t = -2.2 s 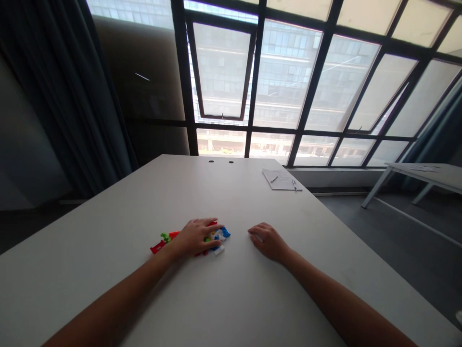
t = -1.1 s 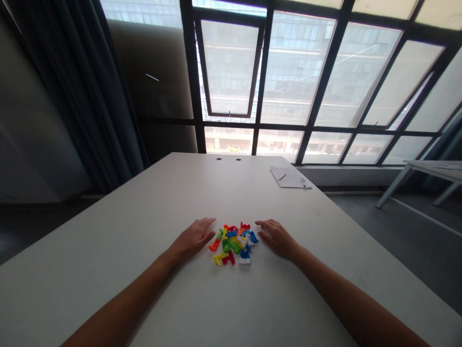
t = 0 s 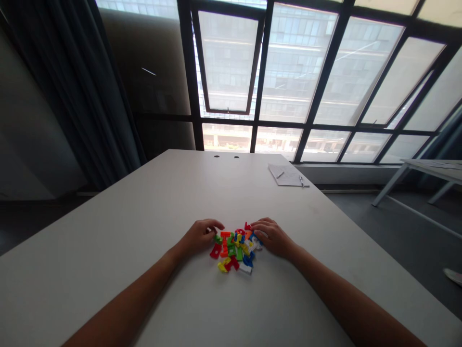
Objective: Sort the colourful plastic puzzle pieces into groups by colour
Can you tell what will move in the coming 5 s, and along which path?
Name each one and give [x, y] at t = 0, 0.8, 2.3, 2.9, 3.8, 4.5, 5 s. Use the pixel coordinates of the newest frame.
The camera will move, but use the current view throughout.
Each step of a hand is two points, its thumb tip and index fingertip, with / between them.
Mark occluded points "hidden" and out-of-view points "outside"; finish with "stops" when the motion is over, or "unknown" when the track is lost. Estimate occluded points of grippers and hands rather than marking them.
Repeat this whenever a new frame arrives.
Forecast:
red plastic puzzle piece: [248, 227] [258, 223] [219, 210] [213, 199] [217, 197] stops
red plastic puzzle piece: [240, 232] [240, 232] [240, 232] [240, 232] [240, 232] [239, 225] [219, 203]
left hand: [213, 233]/[224, 230] [217, 230]/[222, 230] [215, 214]/[215, 210] [210, 203]/[210, 195] [211, 207]/[212, 200] [239, 226]/[244, 222] [218, 205]/[217, 200]
right hand: [255, 232]/[249, 230] [261, 226]/[260, 227] [258, 227]/[255, 219] [258, 228]/[253, 226] [255, 231]/[250, 231] [247, 241]/[240, 227] [248, 242]/[241, 229]

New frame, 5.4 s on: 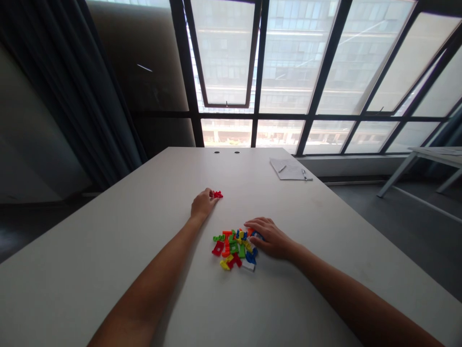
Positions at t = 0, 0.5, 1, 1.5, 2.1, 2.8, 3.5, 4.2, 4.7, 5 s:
red plastic puzzle piece: [218, 249] [218, 249] [218, 249] [219, 248] [210, 211] [208, 204] [213, 200] [213, 196] stops
left hand: [219, 197]/[213, 196] [226, 226]/[226, 226] [217, 245]/[220, 243] [216, 248]/[220, 246] [209, 209]/[206, 210] [207, 204]/[207, 202] [211, 207]/[212, 200] [214, 208]/[216, 206] [230, 252]/[233, 251] [235, 251]/[240, 253]

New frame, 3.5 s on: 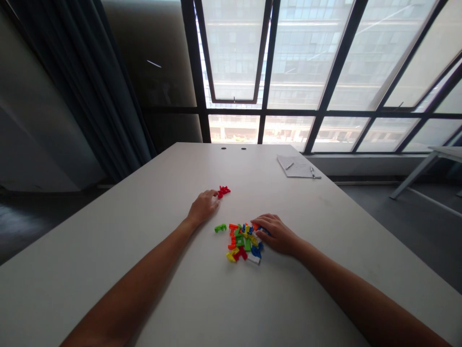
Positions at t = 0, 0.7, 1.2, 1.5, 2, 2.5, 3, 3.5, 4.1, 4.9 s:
red plastic puzzle piece: [240, 254] [240, 254] [240, 254] [241, 254] [246, 240] [219, 203] [220, 198] [222, 194] stops
left hand: [218, 202]/[219, 195] [221, 203]/[223, 201] [236, 245]/[239, 244] [241, 244]/[246, 247] [242, 237]/[245, 236] [217, 202]/[216, 202] [219, 200]/[219, 197] [222, 204]/[223, 199] [223, 209]/[220, 212] [223, 214]/[220, 218]
right hand: [256, 233]/[250, 224] [256, 232]/[250, 224] [256, 233]/[250, 225] [256, 233]/[251, 224] [256, 234]/[250, 225] [256, 233]/[250, 223] [256, 232]/[250, 223] [256, 232]/[250, 224] [259, 228]/[252, 222] [232, 225]/[231, 223]

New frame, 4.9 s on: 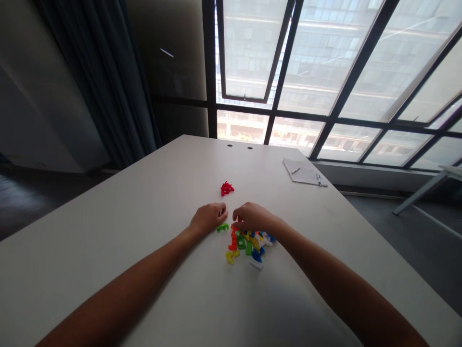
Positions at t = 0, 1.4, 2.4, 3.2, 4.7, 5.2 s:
orange plastic puzzle piece: [235, 227] [251, 185] stops
orange plastic puzzle piece: [233, 244] [233, 244] [234, 243] [256, 198] [251, 189] [251, 189]
right hand: [235, 225]/[234, 223] [253, 183]/[252, 186] [238, 240]/[236, 243] [257, 198]/[255, 198] [253, 202]/[249, 203] [254, 229]/[251, 229]

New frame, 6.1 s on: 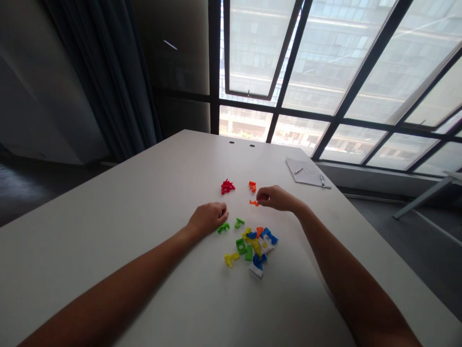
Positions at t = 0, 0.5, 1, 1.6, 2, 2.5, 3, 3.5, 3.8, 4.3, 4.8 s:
orange plastic puzzle piece: [254, 202] [254, 195] [252, 192] stops
orange plastic puzzle piece: [260, 231] [260, 231] [260, 231] [260, 231] [258, 232] [258, 217] [256, 201] [257, 196] stops
right hand: [261, 203]/[259, 203] [257, 195]/[257, 194] [258, 198]/[254, 195] [263, 227]/[259, 225] [261, 233]/[257, 230] [262, 216]/[255, 214] [259, 204]/[259, 200] [261, 197]/[261, 196] [260, 197]/[261, 197] [261, 196]/[258, 195] [252, 245]/[247, 233]

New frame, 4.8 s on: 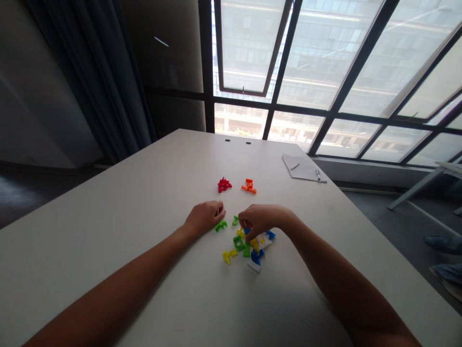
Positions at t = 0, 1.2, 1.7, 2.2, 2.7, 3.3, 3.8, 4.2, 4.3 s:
red plastic puzzle piece: [224, 182] [224, 182] [224, 182] [224, 182] [224, 182] [224, 182] [232, 180] [237, 179] [237, 179]
red plastic puzzle piece: [228, 185] [228, 185] [228, 185] [228, 185] [228, 185] [228, 185] [235, 183] [240, 181] [240, 182]
red plastic puzzle piece: [221, 184] [221, 184] [221, 184] [221, 184] [221, 184] [221, 184] [228, 182] [234, 180] [234, 181]
red plastic puzzle piece: [222, 188] [222, 188] [222, 188] [222, 188] [222, 188] [222, 188] [230, 184] [236, 182] [235, 183]
orange plastic puzzle piece: [249, 181] [249, 181] [249, 181] [249, 181] [249, 181] [249, 181] [254, 179] [260, 180] [260, 179]
orange plastic puzzle piece: [245, 188] [245, 188] [245, 188] [245, 188] [245, 188] [245, 188] [252, 184] [258, 183] [258, 184]
orange plastic puzzle piece: [253, 191] [253, 191] [253, 191] [253, 191] [253, 191] [254, 188] [256, 186] [262, 186] [264, 188]
blue plastic puzzle piece: [247, 231] [272, 198] [273, 200] [268, 187] [275, 185] stops
left hand: [225, 211]/[220, 214] [223, 211]/[219, 215] [224, 211]/[219, 214] [224, 211]/[219, 215] [224, 211]/[219, 214] [222, 193]/[220, 177] [233, 189]/[235, 182] [240, 185]/[240, 177] [238, 185]/[236, 174]
right hand: [249, 241]/[244, 230] [275, 192]/[268, 190] [273, 202]/[269, 202] [273, 195]/[270, 186] [275, 193]/[275, 185] [245, 193]/[244, 181] [251, 187]/[250, 183] [257, 186]/[257, 178] [257, 186]/[259, 173]

